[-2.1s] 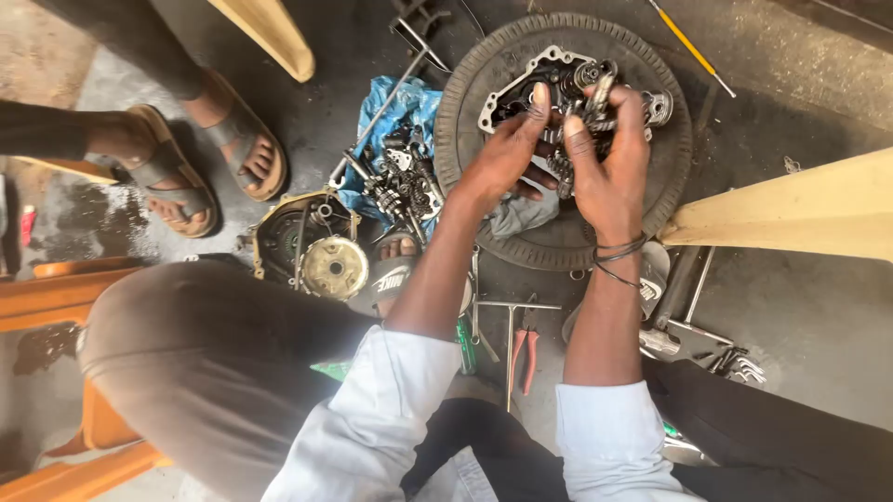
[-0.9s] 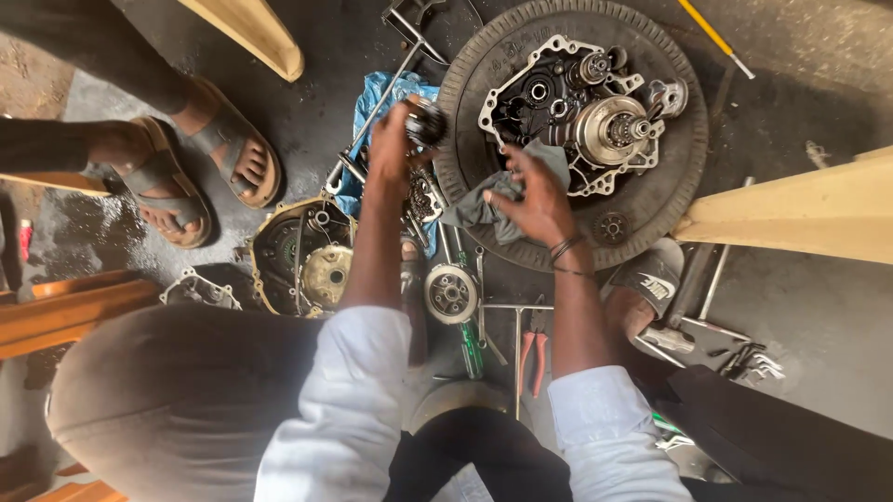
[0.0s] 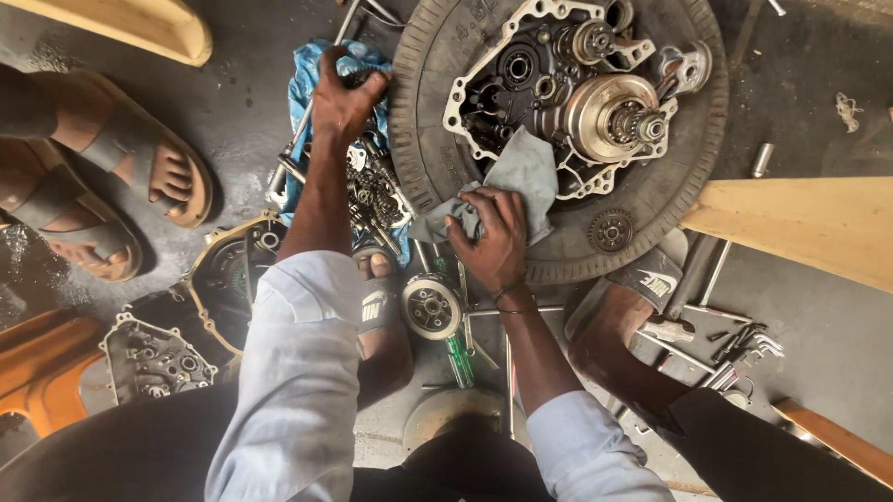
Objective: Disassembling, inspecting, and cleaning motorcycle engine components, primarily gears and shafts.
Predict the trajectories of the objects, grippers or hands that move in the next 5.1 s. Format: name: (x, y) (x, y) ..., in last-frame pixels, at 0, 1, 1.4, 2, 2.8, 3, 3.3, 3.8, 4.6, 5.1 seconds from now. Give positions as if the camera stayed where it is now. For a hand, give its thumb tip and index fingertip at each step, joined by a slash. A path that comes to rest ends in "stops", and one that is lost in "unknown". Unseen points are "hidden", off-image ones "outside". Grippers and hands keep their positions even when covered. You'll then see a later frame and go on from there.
transmission gear cluster on shaft: (357, 79) (365, 80) (353, 111) stops
grey cleaning rag: (508, 184) (511, 186) (494, 197) (442, 241) (678, 271) (641, 259) (648, 280) (502, 254) hidden hidden
left hand: (384, 78)/(344, 54) (402, 83)/(347, 50) (392, 126)/(342, 109) (423, 173)/(424, 146) (662, 287)/(588, 170) (612, 235)/(551, 158) (563, 213)/(574, 156) outside/(837, 212) (431, 364)/(413, 295) (400, 390)/(435, 349)
right hand: (451, 218)/(465, 196) (452, 217)/(464, 195) (478, 195)/(476, 188) (461, 236)/(444, 190) (601, 209)/(629, 157) (574, 206)/(594, 167) (575, 198)/(589, 173) (481, 213)/(488, 196) (521, 150)/(526, 118) (524, 139)/(539, 99)

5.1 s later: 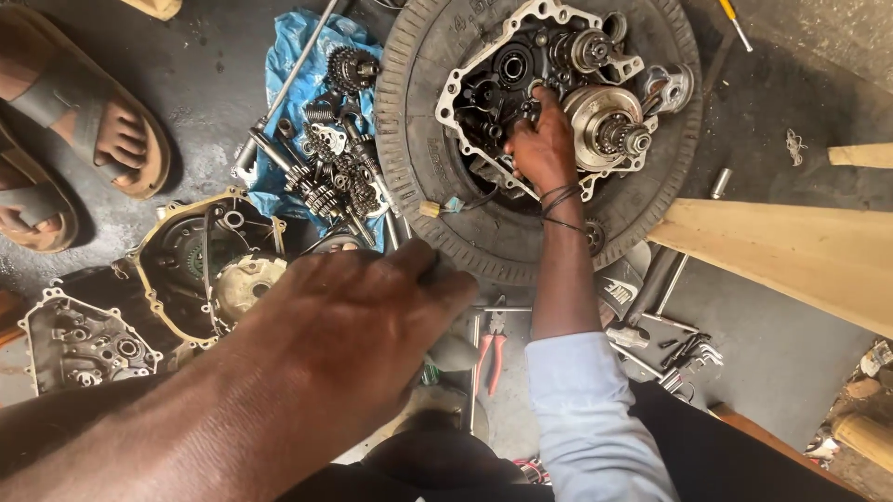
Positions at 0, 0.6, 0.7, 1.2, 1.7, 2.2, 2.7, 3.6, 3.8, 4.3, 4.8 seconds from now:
grey cleaning rag: hidden (455, 350) (454, 350) (459, 354) (466, 356) (467, 356) (419, 195) (270, 132) (403, 170) (428, 147) (494, 251)
grooved metal gear shift drum: (589, 50) (589, 50) (589, 50) (589, 50) (589, 50) (589, 50) (589, 50) (589, 50) (589, 50) (589, 50) (596, 14)
left hand: (419, 357)/(453, 319) (410, 342)/(459, 297) (415, 339)/(462, 294) (419, 359)/(454, 307) (433, 364)/(463, 304) (443, 358)/(459, 316) (384, 230)/(383, 186) (470, 191)/(406, 143) (444, 163)/(400, 88) (398, 172)/(403, 81) (502, 343)/(546, 320)
right hand: (521, 124)/(538, 86) (518, 120)/(536, 85) (519, 120)/(536, 88) (516, 119)/(537, 90) (507, 118)/(543, 87) (503, 122)/(541, 88) (455, 141)/(470, 101) (409, 163)/(388, 137) (442, 144)/(413, 124) (467, 151)/(449, 108) (580, 37)/outside

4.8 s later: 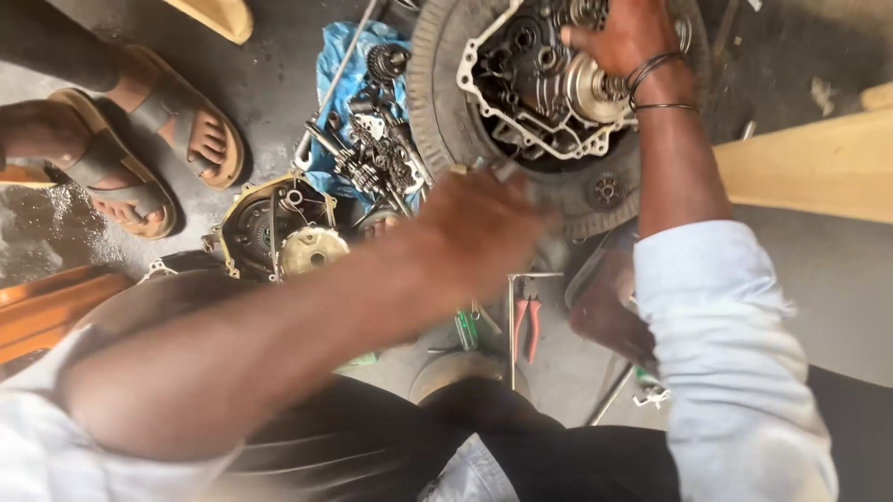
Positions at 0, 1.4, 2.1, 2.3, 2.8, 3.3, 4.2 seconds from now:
grey cleaning rag: (491, 173) (546, 269) (536, 269) (540, 267) (528, 214) (564, 141) (440, 125)
grooved metal gear shift drum: (587, 13) (592, 16) outside (664, 12) (719, 55) (662, 134) (488, 168)
left hand: (502, 252)/(541, 234) (482, 320)/(519, 254) (485, 309)/(503, 267) (490, 293)/(498, 266) (480, 249)/(515, 202) (578, 124)/(620, 39) (468, 135)/(444, 94)
right hand: (573, 30)/outside (577, 37)/outside outside (678, 0)/(686, 2) (785, 38)/(735, 45) (708, 122)/(697, 82) (478, 180)/(473, 127)

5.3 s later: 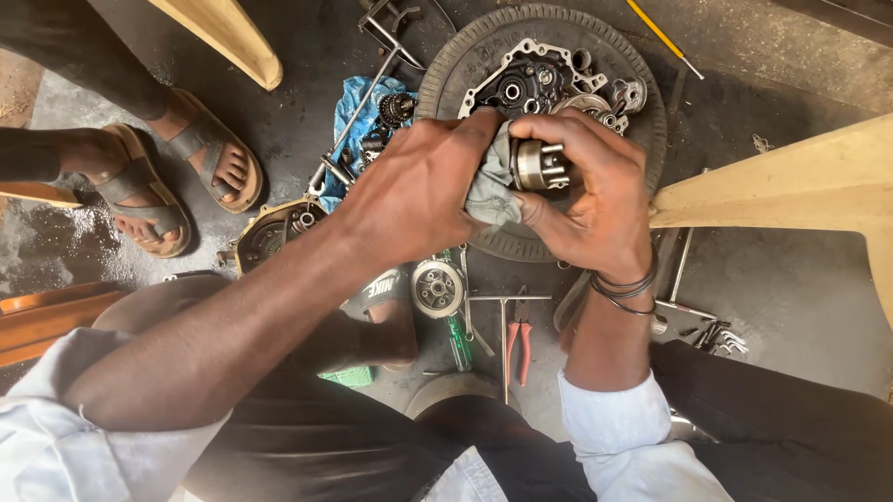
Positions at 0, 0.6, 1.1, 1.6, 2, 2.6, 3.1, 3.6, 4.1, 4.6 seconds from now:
grey cleaning rag: (493, 181) (499, 223) (507, 234) (504, 204) (529, 231) (530, 224) (520, 174) (469, 134) (570, 97) (551, 79)
grooved metal gear shift drum: (533, 165) (551, 184) (534, 156) (550, 148) (596, 215) (620, 191) (569, 189) (481, 35) (520, 92) (547, 122)
left hand: (483, 209)/(492, 138) (512, 253)/(540, 132) (529, 265)/(546, 108) (496, 206)/(519, 90) (552, 234)/(550, 215) (495, 175)/(549, 169) (536, 245)/(550, 135) (495, 141)/(465, 34) (522, 186)/(514, 101) (517, 207)/(506, 97)
right hand: (499, 189)/(519, 126) (517, 202)/(532, 142) (530, 180)/(542, 190) (543, 115)/(551, 149) (639, 181)/(614, 170) (672, 148)/(633, 159) (582, 138)/(575, 168) (543, 160)/(597, 53) (625, 126)/(651, 82) (547, 173)/(563, 106)

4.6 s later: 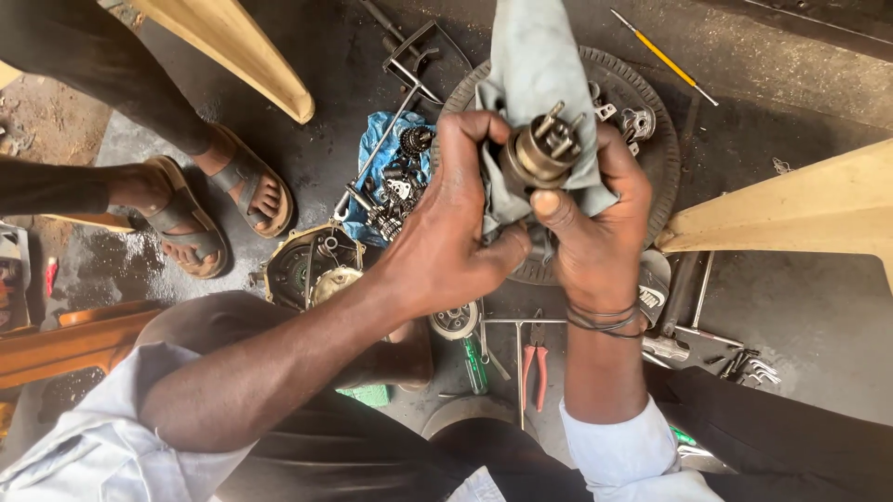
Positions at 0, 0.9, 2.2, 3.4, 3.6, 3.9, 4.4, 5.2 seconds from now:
grey cleaning rag: (541, 112) (550, 99) (565, 142) (576, 129) (570, 129) (556, 164) (524, 229) (536, 222)
grooved metal gear shift drum: (540, 151) (539, 163) (517, 148) (560, 155) (571, 155) (564, 180) (546, 224) (533, 226)
left hand: (517, 230)/(499, 130) (515, 234)/(493, 129) (506, 217)/(484, 134) (554, 221)/(533, 139) (538, 173)/(541, 153) (516, 176)/(533, 196) (495, 189)/(514, 199) (509, 168)/(512, 237)
right hand: (540, 199)/(557, 134) (587, 207)/(594, 122) (592, 192)/(589, 163) (606, 189)/(610, 128) (603, 195)/(612, 128) (604, 223)/(596, 149) (583, 270)/(599, 140) (559, 262)/(594, 159)

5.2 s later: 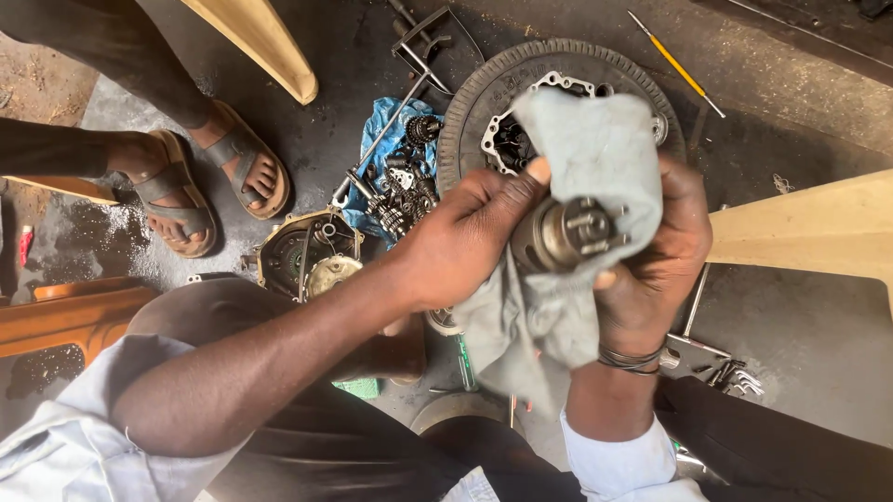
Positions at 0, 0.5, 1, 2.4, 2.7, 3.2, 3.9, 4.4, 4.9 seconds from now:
grey cleaning rag: (565, 230) (562, 241) (566, 226) (528, 289) (525, 283) (558, 232) (581, 260) (545, 265) (553, 287)
grooved metal gear shift drum: (561, 233) (557, 263) (559, 253) (544, 320) (543, 317) (553, 264) (538, 201) (540, 196) (565, 222)
left hand: (539, 173)/(534, 242) (540, 202)/(541, 243) (535, 192)/(532, 242) (543, 259)/(554, 205) (530, 256)/(509, 235) (523, 206)/(519, 221) (500, 138)/(537, 184) (497, 135)/(534, 182) (523, 158)/(546, 203)
right hand: (595, 273)/(630, 170) (622, 283)/(626, 239) (635, 247)/(626, 193) (616, 314)/(608, 283) (610, 305)/(622, 296) (612, 216)/(634, 212) (653, 240)/(653, 218) (575, 232)/(600, 202) (622, 256)/(618, 228)

